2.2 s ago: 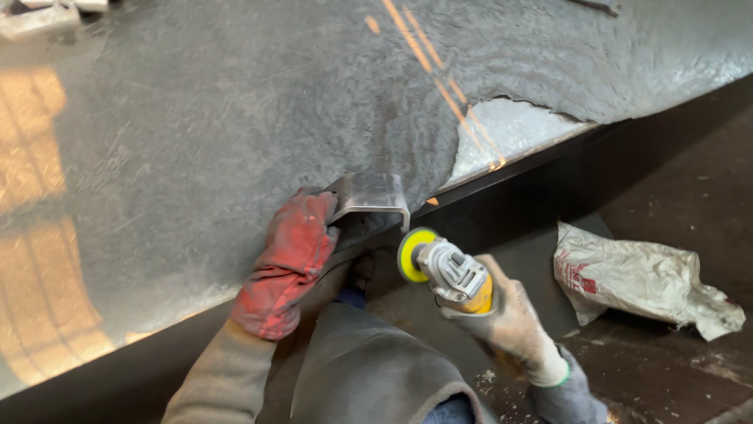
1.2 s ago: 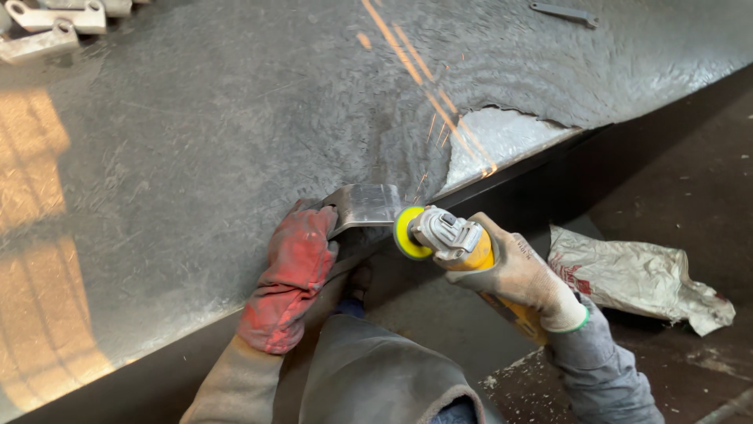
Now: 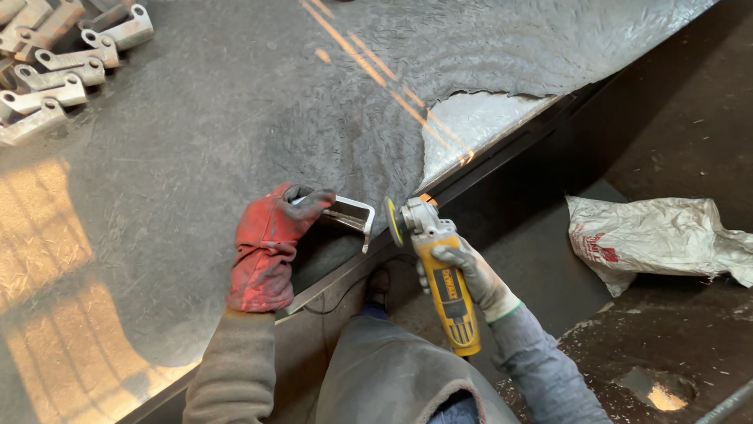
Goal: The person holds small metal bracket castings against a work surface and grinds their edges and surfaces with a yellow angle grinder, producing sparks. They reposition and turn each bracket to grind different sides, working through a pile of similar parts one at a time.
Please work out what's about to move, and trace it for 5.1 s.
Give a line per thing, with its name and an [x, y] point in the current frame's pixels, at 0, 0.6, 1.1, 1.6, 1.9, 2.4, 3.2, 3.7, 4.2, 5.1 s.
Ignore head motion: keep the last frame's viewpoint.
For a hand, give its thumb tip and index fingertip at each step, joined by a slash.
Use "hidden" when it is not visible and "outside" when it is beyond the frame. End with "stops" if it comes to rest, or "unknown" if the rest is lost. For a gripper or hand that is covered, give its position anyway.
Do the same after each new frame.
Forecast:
yellow angle grinder: [441, 269] [424, 263] [422, 258] [415, 267] [412, 271] [422, 276] [416, 257] [426, 239] [400, 240] [538, 346]
bent metal bracket: [347, 216] [349, 210] [349, 209] [350, 208] [352, 211] [348, 199] [346, 196] [348, 189] [349, 181] [394, 198]
left hand: [326, 201]/[311, 198] [315, 204]/[307, 201] [321, 198]/[304, 198] [330, 189]/[305, 194] [330, 190]/[300, 190] [324, 158]/[290, 161] [319, 168]/[285, 173] [314, 153]/[287, 157] [316, 142]/[294, 145] [391, 200]/[386, 192]
right hand: [437, 249]/[421, 241] [412, 296]/[418, 250] [411, 287]/[425, 241] [407, 296]/[417, 254] [404, 306]/[404, 263] [415, 304]/[426, 268] [404, 285]/[418, 247] [409, 268]/[424, 227] [384, 264]/[401, 225] [545, 335]/[540, 315]

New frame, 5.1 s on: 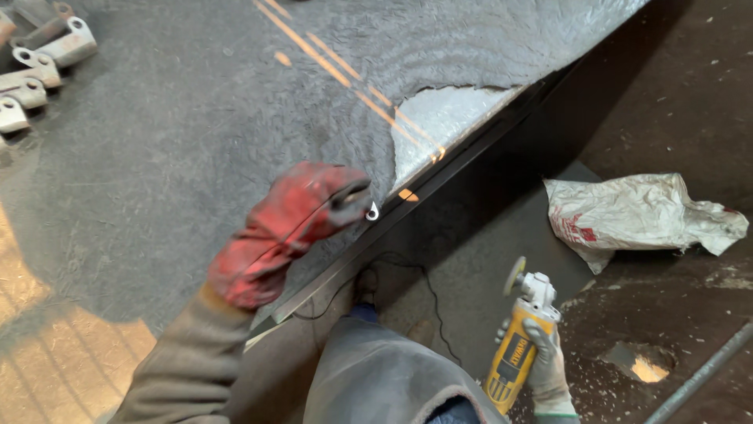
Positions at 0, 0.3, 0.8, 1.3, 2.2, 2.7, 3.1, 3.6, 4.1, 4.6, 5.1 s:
yellow angle grinder: [522, 336] [487, 310] [416, 252] [427, 269] [428, 288] [435, 272] [405, 272] [432, 256] [409, 226] [416, 218] [406, 217]
bent metal bracket: [362, 205] [362, 216] [362, 218] [363, 219] [370, 212] [368, 209] [365, 203] [357, 216] [363, 226] [369, 236] hidden
left hand: [360, 208]/[355, 199] [345, 246]/[361, 214] [347, 240]/[364, 211] [346, 244]/[364, 209] [371, 217]/[367, 200] [378, 207]/[367, 194] [368, 197]/[351, 190] [354, 223]/[340, 212] [403, 154]/[393, 140] [400, 145]/[393, 128] [370, 158]/[366, 139]
right hand: [527, 324]/[523, 304] [485, 307]/[491, 274] [411, 260]/[415, 225] [415, 261]/[411, 236] [415, 287]/[413, 260] [424, 258]/[415, 237] [387, 285]/[400, 251] [406, 263]/[427, 241] [391, 234]/[417, 209] [397, 230]/[425, 206] [386, 232]/[410, 203]

